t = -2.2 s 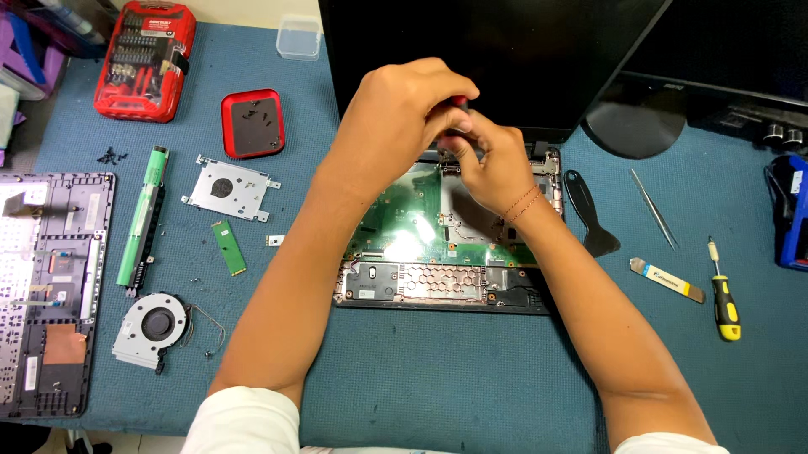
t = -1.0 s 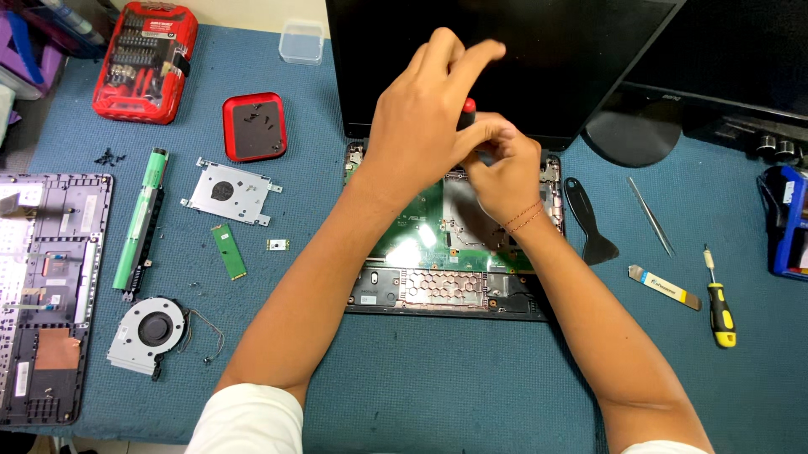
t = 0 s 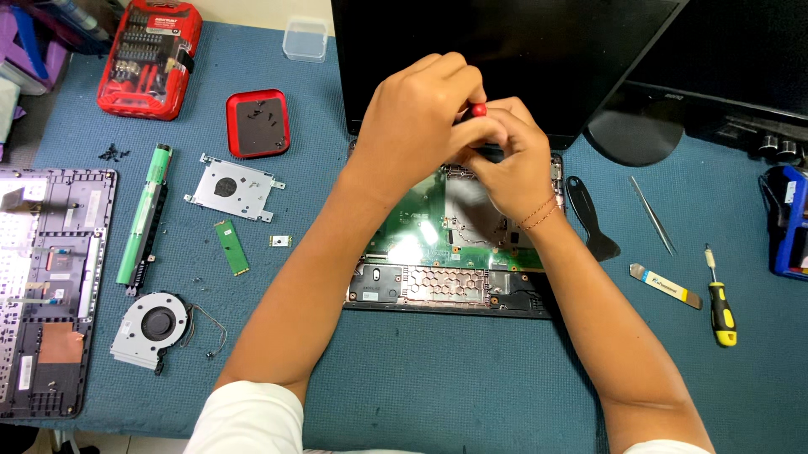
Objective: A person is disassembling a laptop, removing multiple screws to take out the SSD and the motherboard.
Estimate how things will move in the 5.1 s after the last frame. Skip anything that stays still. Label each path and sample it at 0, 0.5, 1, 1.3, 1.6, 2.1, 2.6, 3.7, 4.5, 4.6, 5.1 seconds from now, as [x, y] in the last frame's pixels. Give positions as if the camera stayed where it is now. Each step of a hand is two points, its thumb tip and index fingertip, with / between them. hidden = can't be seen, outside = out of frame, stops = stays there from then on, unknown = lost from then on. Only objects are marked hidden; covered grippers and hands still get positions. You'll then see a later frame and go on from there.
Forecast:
red and black screwdriver: [473, 116] [475, 122] [474, 118] [479, 114] [484, 109] [492, 110] [549, 85] [544, 91] [683, 174] [646, 190] [586, 206]
green laptop motherboard: [427, 228] [427, 228] [427, 228] [427, 228] [427, 228] [427, 228] [427, 228] [427, 228] [427, 228] [446, 219] [465, 230]
left hand: [490, 110]/[485, 101] [497, 115]/[500, 76] [505, 119]/[495, 85] [482, 106]/[501, 87] [503, 119]/[507, 68] [460, 102]/[464, 67] [457, 144]/[452, 127] [471, 138]/[466, 119] [468, 282]/[472, 251] [469, 278]/[473, 250] [476, 269]/[484, 246]
right hand: [446, 156]/[458, 128] [453, 148]/[466, 135] [457, 152]/[468, 138] [460, 145]/[461, 126] [471, 148]/[467, 125] [478, 130]/[476, 110] [538, 93]/[544, 67] [531, 96]/[544, 80] [683, 170]/[695, 147] [646, 189]/[651, 170] [590, 203]/[588, 193]

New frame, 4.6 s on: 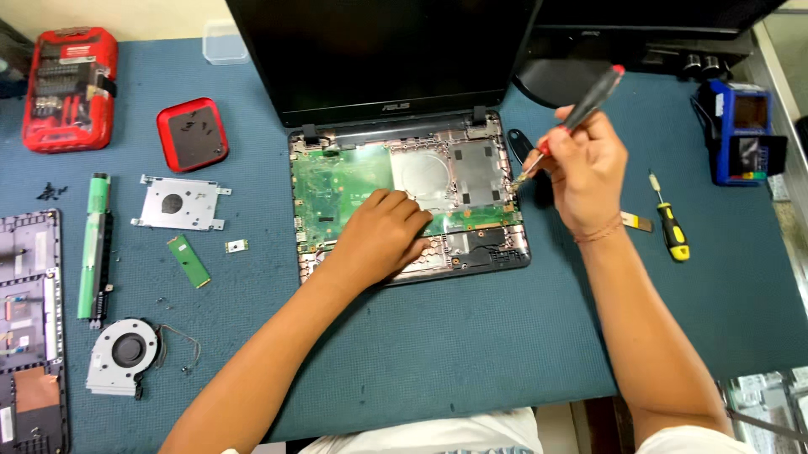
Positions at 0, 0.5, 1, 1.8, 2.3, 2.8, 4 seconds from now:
red and black screwdriver: [564, 129] [521, 158] [554, 167] [527, 192] [527, 192] [528, 188] [522, 191]
green laptop motherboard: [366, 189] [381, 194] [347, 210] [333, 210] [320, 209] [321, 216] [342, 231]
left hand: [425, 249]/[424, 221] [428, 238]/[431, 214] [424, 236]/[427, 214] [405, 228]/[421, 217] [319, 258]/[300, 257] [303, 252]/[298, 270] [306, 255]/[305, 273]
right hand: [562, 127]/[566, 109] [523, 154]/[521, 144] [517, 178]/[549, 178] [500, 237]/[504, 212] [499, 238]/[514, 213] [500, 236]/[503, 209] [494, 238]/[503, 214]

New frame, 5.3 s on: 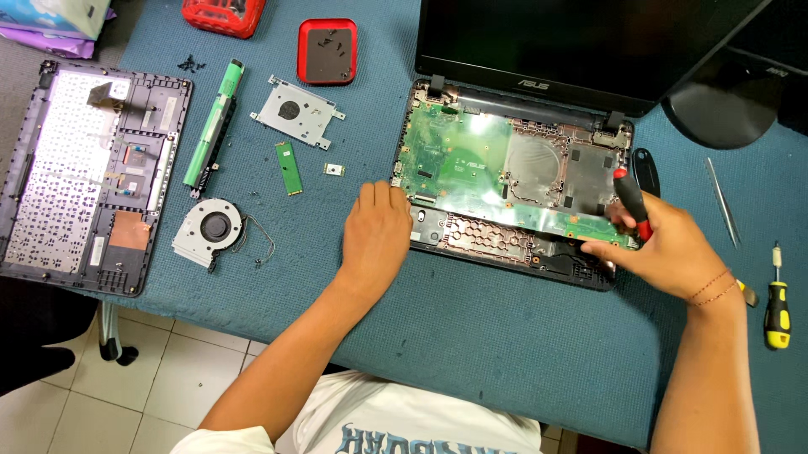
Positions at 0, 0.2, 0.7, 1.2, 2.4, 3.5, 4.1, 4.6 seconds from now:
red and black screwdriver: [638, 217] [658, 215] [629, 210] [625, 208] [724, 229] outside outside outside
green laptop motherboard: [486, 179] [488, 177] [485, 180] [485, 182] [522, 191] outside outside outside
yellow and black screwdriver: [776, 304] [776, 304] [776, 304] [776, 304] [776, 304] [776, 304] [776, 304] outside
left hand: [399, 200]/[393, 208] [408, 206]/[392, 206] [406, 201]/[397, 209] [403, 203]/[396, 212] [467, 220]/[433, 155] outside outside [789, 337]/outside
right hand: [587, 250]/[630, 235] [599, 245]/[644, 232] [584, 235]/[627, 227] [580, 232]/[623, 227] [655, 256]/[717, 258] outside outside outside

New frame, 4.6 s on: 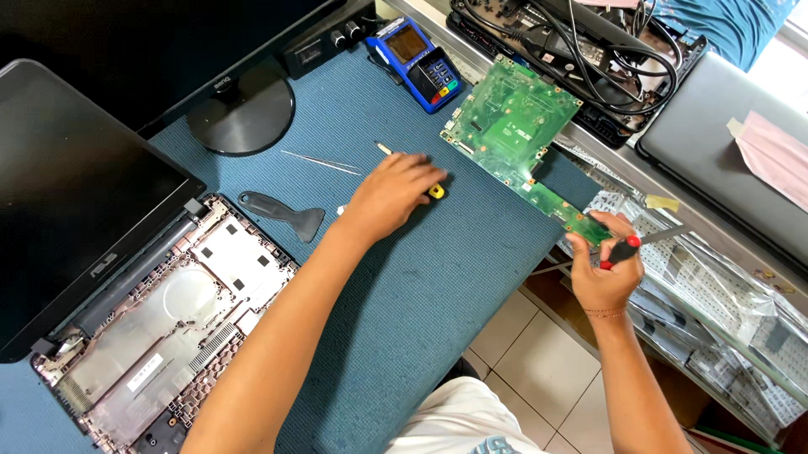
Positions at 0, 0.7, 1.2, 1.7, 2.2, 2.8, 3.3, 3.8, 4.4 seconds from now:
red and black screwdriver: [615, 256] [570, 284] [550, 278] [529, 243] [144, 348] [197, 365] [198, 383] [189, 385] [191, 388]
green laptop motherboard: [518, 143] [461, 181] [460, 191] [450, 190] stops
yellow and black screwdriver: [423, 180] [347, 129] [339, 134] stops
left hand: [428, 198]/[442, 168] [355, 142]/[371, 132] [388, 177]/[400, 149] [363, 255]/[362, 211] [120, 430]/[76, 418] outside outside/[66, 448] outside/[96, 452] [75, 453]/[94, 446]
right hand: [563, 232]/[592, 260] [526, 266]/[557, 293] [511, 284]/[540, 286] [512, 248]/[514, 269] [154, 352]/[159, 319] [195, 359]/[216, 343] [194, 381]/[222, 364] [180, 377]/[213, 375] [182, 381]/[220, 377]

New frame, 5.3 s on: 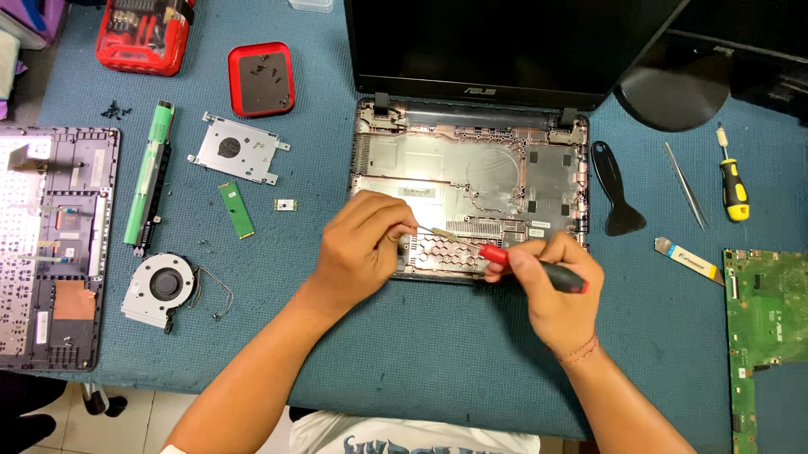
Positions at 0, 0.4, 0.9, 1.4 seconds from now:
red and black screwdriver: [508, 259] [514, 255] [541, 225] [554, 210]
left hand: [411, 215]/[416, 227] [366, 183]/[369, 195] [55, 236]/[65, 234] [7, 288]/[18, 283]
right hand: [509, 253]/[535, 284] [537, 255]/[557, 282] unknown

